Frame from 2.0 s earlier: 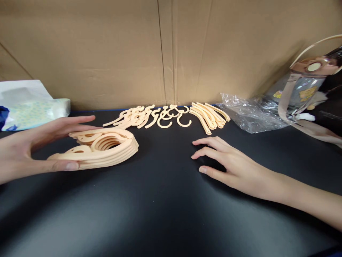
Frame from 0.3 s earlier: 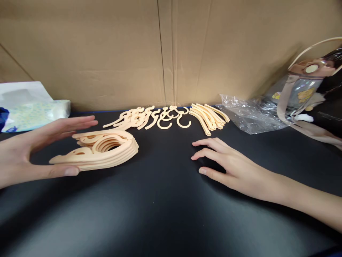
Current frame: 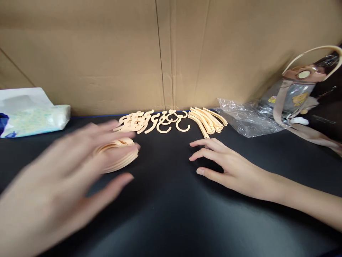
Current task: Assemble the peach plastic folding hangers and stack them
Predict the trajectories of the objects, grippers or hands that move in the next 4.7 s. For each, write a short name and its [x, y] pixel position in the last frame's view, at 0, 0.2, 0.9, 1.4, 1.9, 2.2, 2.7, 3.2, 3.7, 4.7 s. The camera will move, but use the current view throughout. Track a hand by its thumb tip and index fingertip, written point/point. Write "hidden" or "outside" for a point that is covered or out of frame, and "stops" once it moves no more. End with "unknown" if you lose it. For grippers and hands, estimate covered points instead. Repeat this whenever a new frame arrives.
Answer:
peach S-shaped hanger end piece: hidden hidden hidden hidden hidden [139, 122] [187, 161] [188, 180] [187, 181] [187, 184]
peach S-shaped hanger end piece: [154, 123] [154, 123] [154, 123] [154, 123] [154, 123] [154, 123] [154, 123] [154, 123] [153, 124] [192, 165]
right hand: [199, 170]/[191, 163] [192, 156]/[186, 152] [140, 129]/[138, 125] [138, 123]/[141, 124] [138, 125]/[143, 128] [141, 121]/[146, 122] [196, 162]/[201, 165] [169, 128]/[172, 131] [144, 118]/[146, 111] [196, 168]/[192, 171]

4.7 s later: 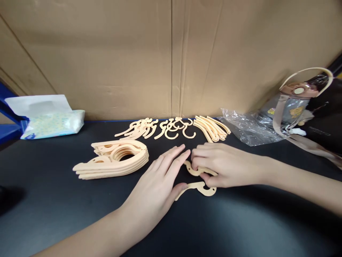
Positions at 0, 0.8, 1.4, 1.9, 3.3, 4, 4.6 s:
peach S-shaped hanger end piece: [201, 170] [198, 177] [198, 177] [195, 177] [194, 174] [195, 174] [197, 182]
peach plastic hanger hook: [167, 133] [167, 131] [168, 130] [188, 136] [198, 182] [198, 183] [201, 187]
curved peach hanger arm: hidden hidden hidden hidden hidden [205, 139] [201, 166]
curved peach hanger arm: hidden hidden hidden hidden hidden [207, 136] [200, 159]
left hand: [186, 181]/[191, 156] [181, 182]/[190, 179] [177, 181]/[190, 179] [198, 206]/[189, 184] [185, 186]/[191, 185] [186, 186]/[191, 186] [190, 193]/[195, 192]
right hand: [205, 172]/[202, 175] [157, 136]/[163, 136] [168, 134]/[172, 137] [184, 137]/[184, 140] [203, 127]/[209, 126] [207, 135]/[207, 136] [202, 159]/[202, 158]

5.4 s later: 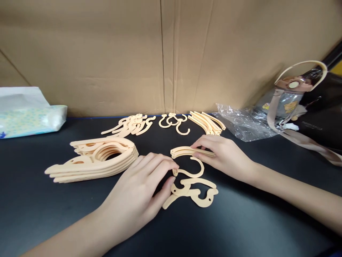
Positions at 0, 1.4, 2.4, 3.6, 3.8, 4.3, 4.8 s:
peach plastic hanger hook: [193, 174] [188, 188] [189, 183] [193, 173] [193, 173] [194, 172] [203, 164]
left hand: [170, 177]/[179, 172] [173, 182]/[178, 183] [173, 180]/[178, 184] [181, 190]/[177, 191] [181, 191]/[176, 190] [182, 191]/[175, 191] [203, 188]/[185, 190]
right hand: [194, 153]/[193, 151] [198, 169]/[195, 161] [194, 169]/[200, 177] [197, 157]/[198, 168] [197, 159]/[195, 167] [197, 161]/[198, 168] [196, 170]/[195, 179]

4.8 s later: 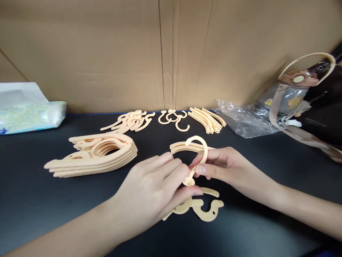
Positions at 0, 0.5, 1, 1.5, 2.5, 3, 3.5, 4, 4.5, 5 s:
peach plastic hanger hook: [201, 161] [213, 133] [206, 137] [206, 140] [200, 146] [207, 136] [197, 148] [191, 153] [196, 147] [198, 151]
curved peach hanger arm: [190, 148] [195, 149] [189, 157] [189, 163] [193, 174] [204, 201] [172, 188] [163, 183] [165, 182] [161, 177]
left hand: [200, 184]/[182, 186] [189, 172]/[184, 159] [170, 167]/[173, 159] [163, 161]/[162, 165] [180, 171]/[185, 174] [192, 221]/[214, 225] [187, 193]/[191, 191] [181, 185]/[186, 175] [180, 183]/[188, 173] [179, 182]/[185, 178]
right hand: [193, 167]/[192, 175] [207, 137]/[211, 152] [202, 141]/[205, 153] [200, 147]/[202, 161] [200, 154]/[209, 169] [205, 142]/[203, 156] [198, 152]/[193, 149] [196, 162]/[182, 153] [194, 174]/[187, 158] [194, 180]/[192, 172]

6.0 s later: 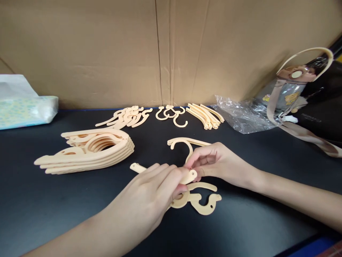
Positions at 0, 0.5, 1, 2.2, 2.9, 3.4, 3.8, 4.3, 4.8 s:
peach plastic hanger hook: [190, 148] [185, 147] [190, 148] [189, 151] [195, 148] [178, 143] [166, 139] [167, 144] [174, 147]
curved peach hanger arm: [163, 176] [157, 173] [156, 173] [156, 174] [160, 183] [160, 173] [140, 187] [140, 191] [141, 197]
curved peach hanger arm: [191, 141] [191, 141] [191, 141] [191, 141] [191, 141] [192, 141] [196, 142] [198, 164] [198, 167]
left hand: [181, 183]/[189, 181] [175, 178]/[178, 173] [175, 176]/[178, 174] [180, 180]/[181, 180] [175, 178]/[182, 170] [176, 170]/[174, 159] [169, 153]/[170, 166] [168, 156]/[173, 165] [173, 161]/[183, 169]
right hand: [189, 177]/[184, 166] [190, 165]/[183, 158] [189, 172]/[186, 168] [187, 174]/[185, 171] [189, 176]/[184, 175] [196, 146]/[194, 142] [201, 140]/[201, 147] [194, 166]/[217, 167] [194, 170]/[213, 170]

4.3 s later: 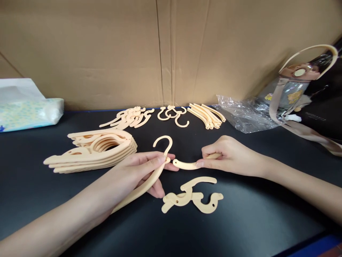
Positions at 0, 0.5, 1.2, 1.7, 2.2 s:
peach plastic hanger hook: [169, 144] [176, 147] [177, 148] [174, 145] [179, 120]
curved peach hanger arm: [143, 189] [144, 196] [145, 196] [145, 193] [166, 159]
curved peach hanger arm: [200, 163] [200, 166] [199, 168] [198, 167] [199, 145]
left hand: [170, 156]/[175, 164] [175, 161]/[185, 168] [177, 165]/[185, 173] [176, 168]/[183, 167] [172, 156]/[174, 153]
right hand: [196, 166]/[219, 167] [196, 169]/[214, 169] [195, 169]/[212, 170] [192, 167]/[210, 171] [198, 142]/[214, 154]

